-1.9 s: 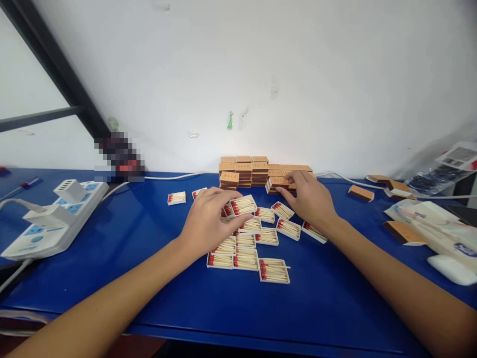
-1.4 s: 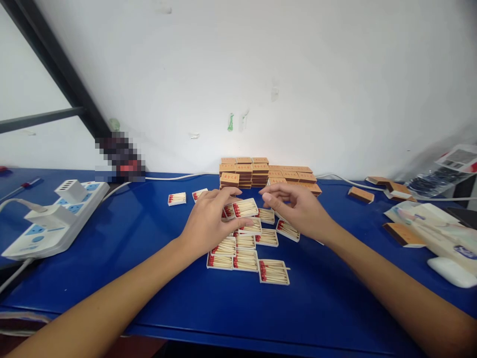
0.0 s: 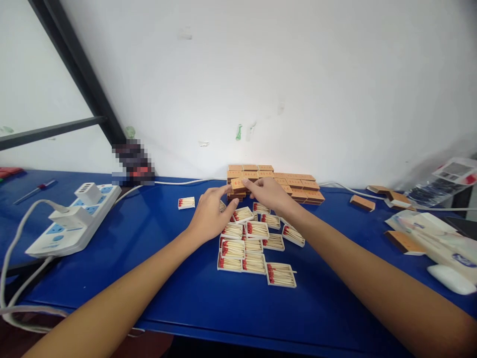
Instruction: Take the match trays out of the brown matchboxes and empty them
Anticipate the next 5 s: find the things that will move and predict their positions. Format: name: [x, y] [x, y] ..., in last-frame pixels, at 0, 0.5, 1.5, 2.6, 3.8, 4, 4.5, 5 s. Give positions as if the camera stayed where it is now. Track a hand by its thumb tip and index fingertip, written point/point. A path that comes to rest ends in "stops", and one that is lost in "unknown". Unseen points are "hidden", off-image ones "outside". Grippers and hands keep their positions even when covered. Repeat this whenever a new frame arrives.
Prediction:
brown matchbox sleeve: [239, 185] [258, 208] [268, 207] [299, 190] [301, 190] stops
white tray of matches: hidden hidden [248, 211] [239, 196] [231, 193] [234, 195] [242, 203] [245, 213]
brown matchbox sleeve: hidden hidden hidden [252, 218] [252, 218] [252, 218] [271, 203] [267, 204]
left hand: [237, 200]/[236, 188] [259, 221]/[255, 202] [261, 223]/[256, 201] [245, 205]/[238, 192] [237, 199]/[230, 189] [240, 202]/[232, 191] [248, 211]/[240, 199] [254, 219]/[250, 199]
right hand: [239, 179]/[252, 197] [260, 199]/[271, 225] [271, 202]/[277, 217] [307, 191]/[312, 191] [307, 182]/[312, 186] [261, 223]/[259, 210] [274, 211]/[275, 202] [269, 213]/[269, 200]

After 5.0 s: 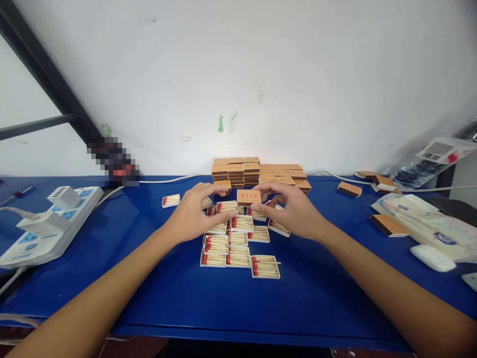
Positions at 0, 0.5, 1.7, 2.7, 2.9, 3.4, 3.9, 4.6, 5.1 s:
brown matchbox sleeve: [249, 197] [237, 202] [256, 196] [315, 176] [304, 180] [303, 181] [302, 181] [301, 181] hidden
white tray of matches: hidden [222, 205] [236, 201] [234, 197] [233, 196] [234, 196] [234, 198] [231, 194] [207, 183]
left hand: [235, 213]/[231, 193] [238, 212]/[233, 198] [236, 209]/[231, 198] [234, 207]/[228, 195] [233, 206]/[229, 193] [234, 207]/[228, 195] [233, 206]/[227, 195] [231, 204]/[225, 193] [207, 189]/[201, 185]
right hand: [250, 206]/[251, 193] [245, 209]/[248, 207] [259, 189]/[263, 202] [320, 172]/[323, 180] [311, 176]/[315, 184] [298, 187]/[308, 186] unknown

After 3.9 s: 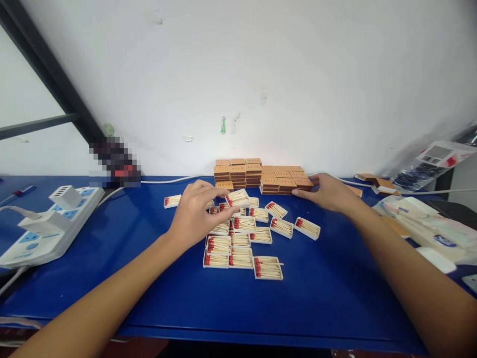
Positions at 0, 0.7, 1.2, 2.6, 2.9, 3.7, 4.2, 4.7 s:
white tray of matches: [237, 198] [235, 195] [210, 183] [180, 179] [179, 183] [186, 190] stops
brown matchbox sleeve: [224, 185] [224, 185] [224, 185] [224, 185] [222, 187] [220, 192] [219, 193] [242, 187]
left hand: [236, 207]/[230, 195] [234, 204]/[228, 193] [210, 189]/[203, 185] [181, 184]/[175, 181] [181, 187]/[175, 185] [186, 194]/[183, 192] [200, 195]/[198, 187] [209, 198]/[209, 188]

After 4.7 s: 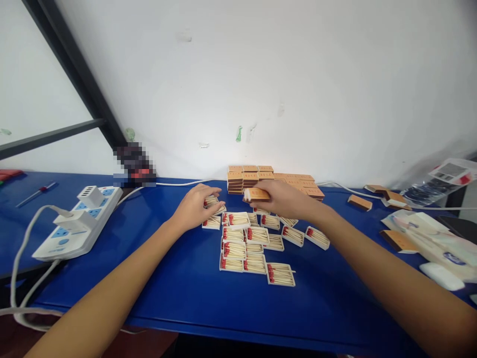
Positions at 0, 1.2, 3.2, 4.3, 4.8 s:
brown matchbox sleeve: [257, 195] [270, 221] [311, 178] stops
white tray of matches: hidden [252, 223] [245, 203] [249, 206] [268, 208]
left hand: [225, 204]/[224, 194] [261, 231]/[264, 214] [241, 210]/[240, 192] [243, 212]/[243, 194] [250, 217]/[250, 196]
right hand: [245, 204]/[249, 201] [268, 227]/[262, 207] unknown

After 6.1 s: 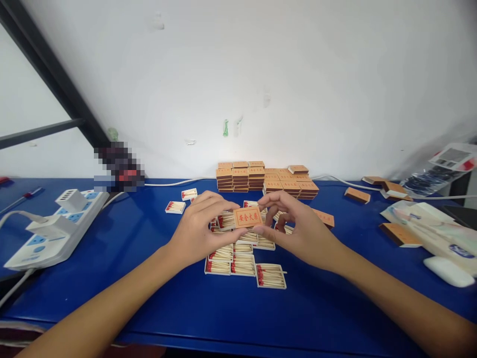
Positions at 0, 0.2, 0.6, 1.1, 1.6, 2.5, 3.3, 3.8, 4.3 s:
brown matchbox sleeve: [247, 216] [243, 214] [253, 214] [284, 170] [285, 170] [280, 168] stops
white tray of matches: hidden hidden [236, 216] [231, 208] [231, 209] [231, 209] [244, 225] [257, 209] [256, 209]
left hand: [247, 228]/[244, 211] [246, 227]/[242, 208] [248, 231]/[244, 206] [239, 219]/[233, 197] [240, 220]/[235, 198] [240, 220]/[234, 199] [254, 247]/[245, 211] [244, 226]/[239, 199] [243, 224]/[241, 210]
right hand: [254, 230]/[256, 211] [254, 221]/[258, 216] [258, 211]/[263, 222] [287, 165]/[295, 164] [280, 171]/[290, 170] [282, 171]/[273, 169] [253, 240]/[239, 217] [260, 216]/[259, 205] [325, 225]/[326, 216]

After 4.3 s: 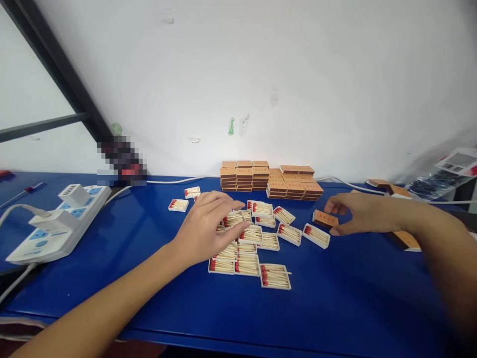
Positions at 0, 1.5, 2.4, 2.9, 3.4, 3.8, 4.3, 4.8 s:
brown matchbox sleeve: [325, 220] [254, 214] [276, 167] [274, 168] [259, 169] stops
white tray of matches: hidden [238, 219] [236, 208] [236, 208] [233, 206] [200, 189] [226, 198] [229, 203]
left hand: [248, 223]/[247, 208] [254, 233]/[248, 203] [244, 219]/[238, 194] [245, 220]/[239, 195] [240, 216]/[233, 197] [206, 193]/[200, 185] [231, 203]/[228, 192] [233, 200]/[230, 194]
right hand: [329, 226]/[329, 217] [261, 213]/[267, 225] [279, 166]/[285, 167] [278, 169]/[280, 169] [264, 173]/[263, 169] [260, 180]/[262, 169] [258, 180]/[262, 170] [259, 184]/[262, 174]

